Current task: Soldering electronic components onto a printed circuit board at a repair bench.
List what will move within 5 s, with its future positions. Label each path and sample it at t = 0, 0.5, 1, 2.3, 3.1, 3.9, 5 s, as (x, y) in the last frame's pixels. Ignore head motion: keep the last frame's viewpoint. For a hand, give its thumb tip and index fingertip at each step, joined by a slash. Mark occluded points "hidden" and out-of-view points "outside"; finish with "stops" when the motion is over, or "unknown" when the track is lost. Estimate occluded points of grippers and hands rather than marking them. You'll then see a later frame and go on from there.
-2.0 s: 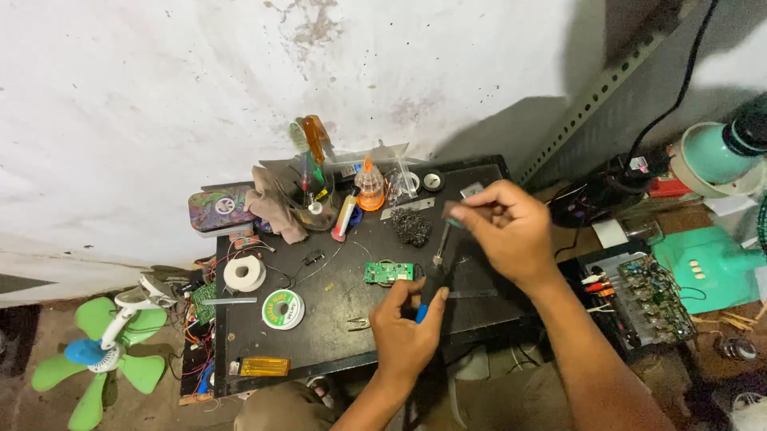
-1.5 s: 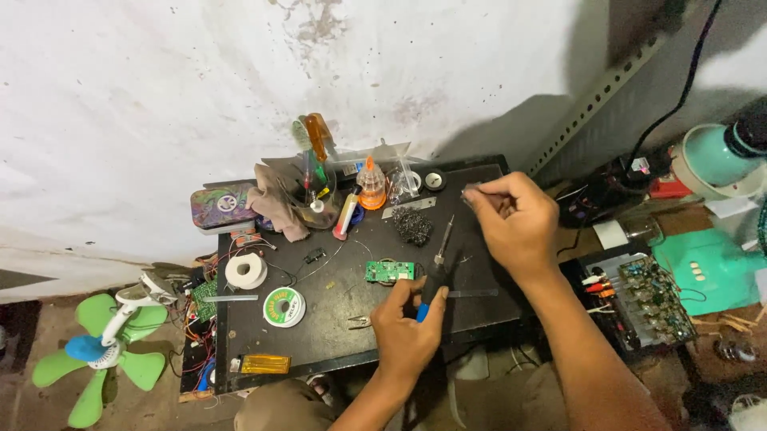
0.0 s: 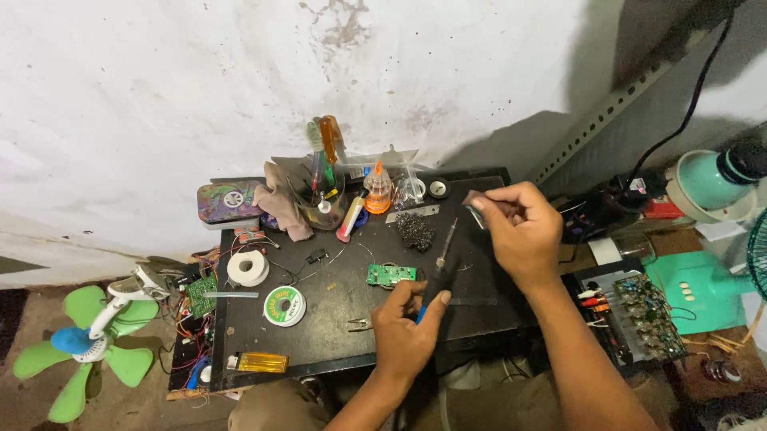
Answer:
small brown and teal sandpaper piece: (475, 205) (461, 216) (469, 211) (479, 204) (468, 206) (464, 215) (468, 206)
left hand: (444, 295)/(431, 297) (442, 294)/(454, 298) (430, 288)/(450, 305) (428, 290)/(453, 311) (442, 297)/(426, 307) (440, 298)/(426, 309) (441, 294)/(435, 306)
right hand: (477, 200)/(485, 200) (461, 213)/(471, 208) (474, 211)/(482, 205) (484, 196)/(492, 196) (470, 202)/(479, 204) (465, 211)/(475, 212) (470, 202)/(479, 204)

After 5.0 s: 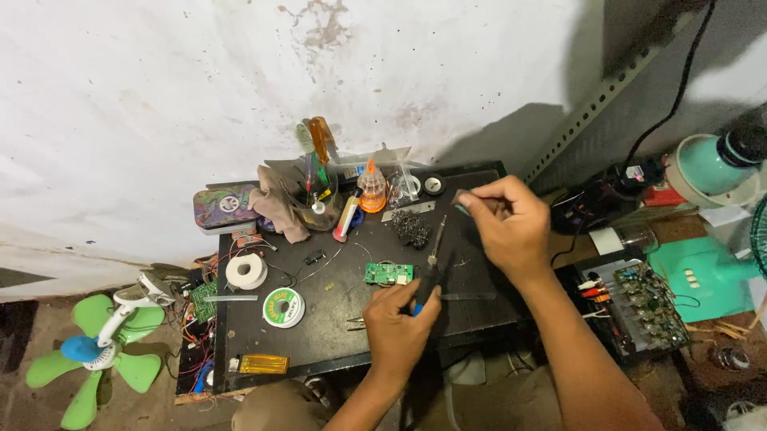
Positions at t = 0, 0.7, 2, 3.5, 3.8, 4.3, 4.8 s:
blue and black soldering iron: (423, 295) (429, 295) (449, 297) (496, 242) (478, 247) (461, 255) (452, 259)
small brown and teal sandpaper piece: (461, 202) (459, 208) (475, 241) stops
left hand: (437, 291)/(431, 303) (444, 294)/(421, 321) (458, 288)/(460, 286) (387, 278)/(387, 273) (386, 274)/(388, 272) (387, 275)/(390, 274) (385, 278)/(389, 280)
right hand: (462, 198)/(471, 199) (460, 202)/(468, 203) (461, 424)/(445, 407) (470, 240)/(471, 231) (457, 242)/(456, 245) (436, 253)/(440, 252) (426, 257)/(430, 258)

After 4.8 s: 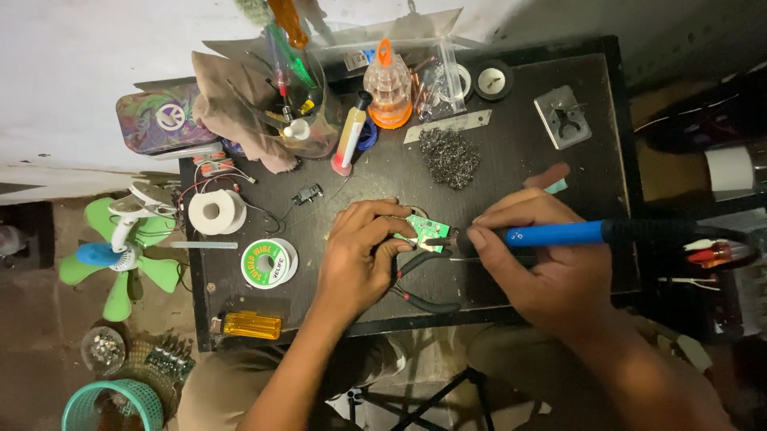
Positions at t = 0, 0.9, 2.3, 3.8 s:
blue and black soldering iron: (518, 237) (505, 238) stops

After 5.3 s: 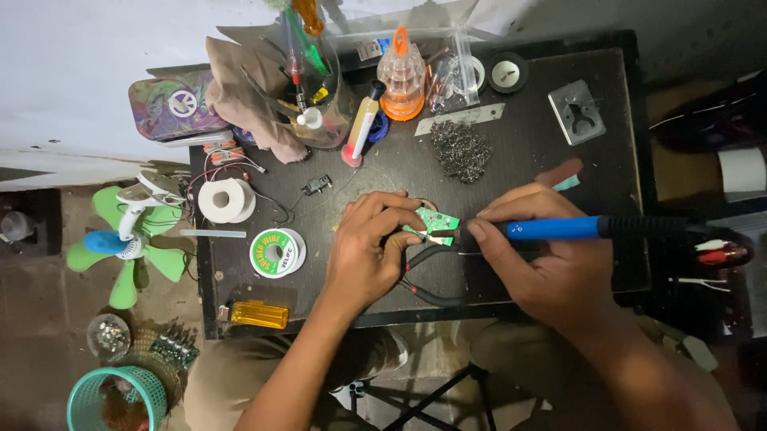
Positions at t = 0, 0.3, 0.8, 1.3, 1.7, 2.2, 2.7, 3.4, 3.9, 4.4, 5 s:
blue and black soldering iron: (518, 230) (519, 229) (545, 220) (526, 229) (520, 229) (525, 229) (518, 229) (518, 230) (518, 230) (518, 229) (561, 213)
left hand: (416, 229)/(420, 228) (417, 230)/(421, 228) (429, 238)/(430, 220) stops
right hand: (475, 221)/(487, 221) (474, 221)/(489, 219) (507, 202)/(514, 218) (487, 218)/(495, 221) (481, 218)/(490, 223) (485, 217)/(495, 222) (478, 222)/(488, 223) (477, 221)/(488, 223) (479, 221)/(487, 224) (477, 220)/(487, 221) (523, 194)/(531, 210)

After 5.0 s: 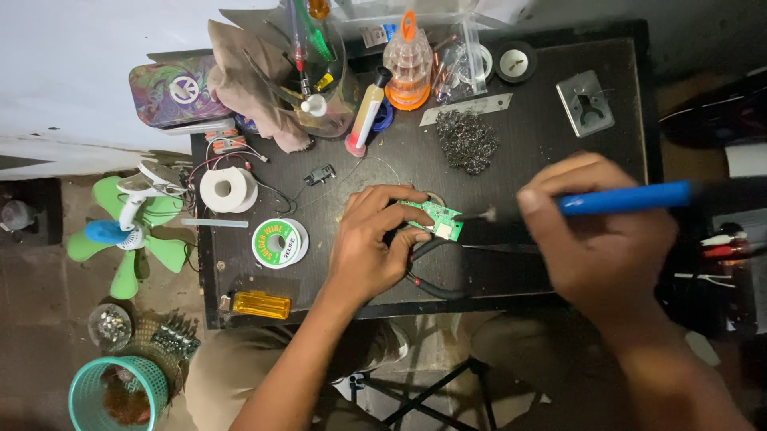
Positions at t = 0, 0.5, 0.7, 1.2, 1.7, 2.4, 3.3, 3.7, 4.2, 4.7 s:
blue and black soldering iron: (569, 205) (635, 192) (651, 194) (684, 197) (684, 196) (658, 202) (534, 326) (623, 247) (634, 236) (627, 247)
small green circuit board with metal port: (435, 219) (434, 226) (433, 238) (432, 249) (433, 233) (434, 209) (434, 211) (438, 218) (436, 221) (429, 222)
left hand: (429, 225)/(429, 225) (426, 233)/(431, 234) (425, 249)/(429, 248) (419, 255)/(425, 256) (424, 240)/(424, 240) (426, 219)/(425, 215) (419, 217)/(423, 218) (426, 222)/(425, 223) (441, 239)/(413, 224) (418, 245)/(414, 210)
right hand: (531, 185)/(539, 201) (597, 169)/(593, 174) (609, 180)/(608, 177) (650, 192)/(627, 185) (647, 187)/(630, 183) (598, 187)/(602, 181) (492, 311)/(504, 277) (564, 242)/(579, 212) (577, 224)/(588, 205) (579, 232)/(574, 206)

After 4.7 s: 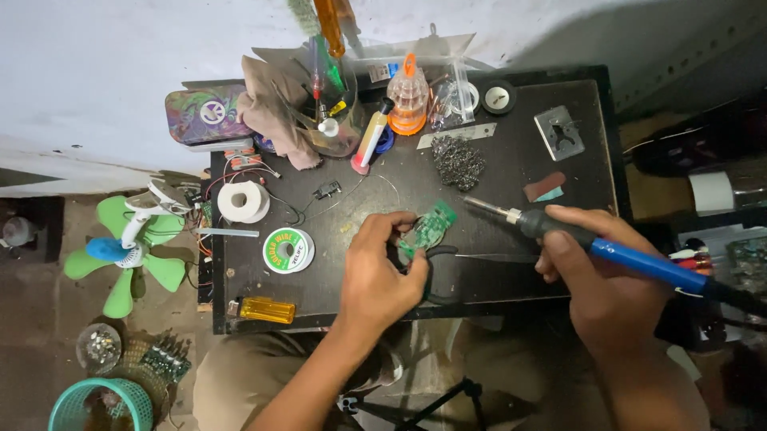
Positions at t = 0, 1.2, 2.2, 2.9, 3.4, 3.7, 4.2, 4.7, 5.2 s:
blue and black soldering iron: (596, 247) (538, 286) (504, 302) (494, 294) stops
right hand: (556, 234)/(551, 213) (503, 272)/(501, 251) (469, 285)/(474, 264) (462, 278)/(465, 259) (459, 280)/(465, 260) (459, 277)/(464, 259) (459, 281)/(464, 261) stops

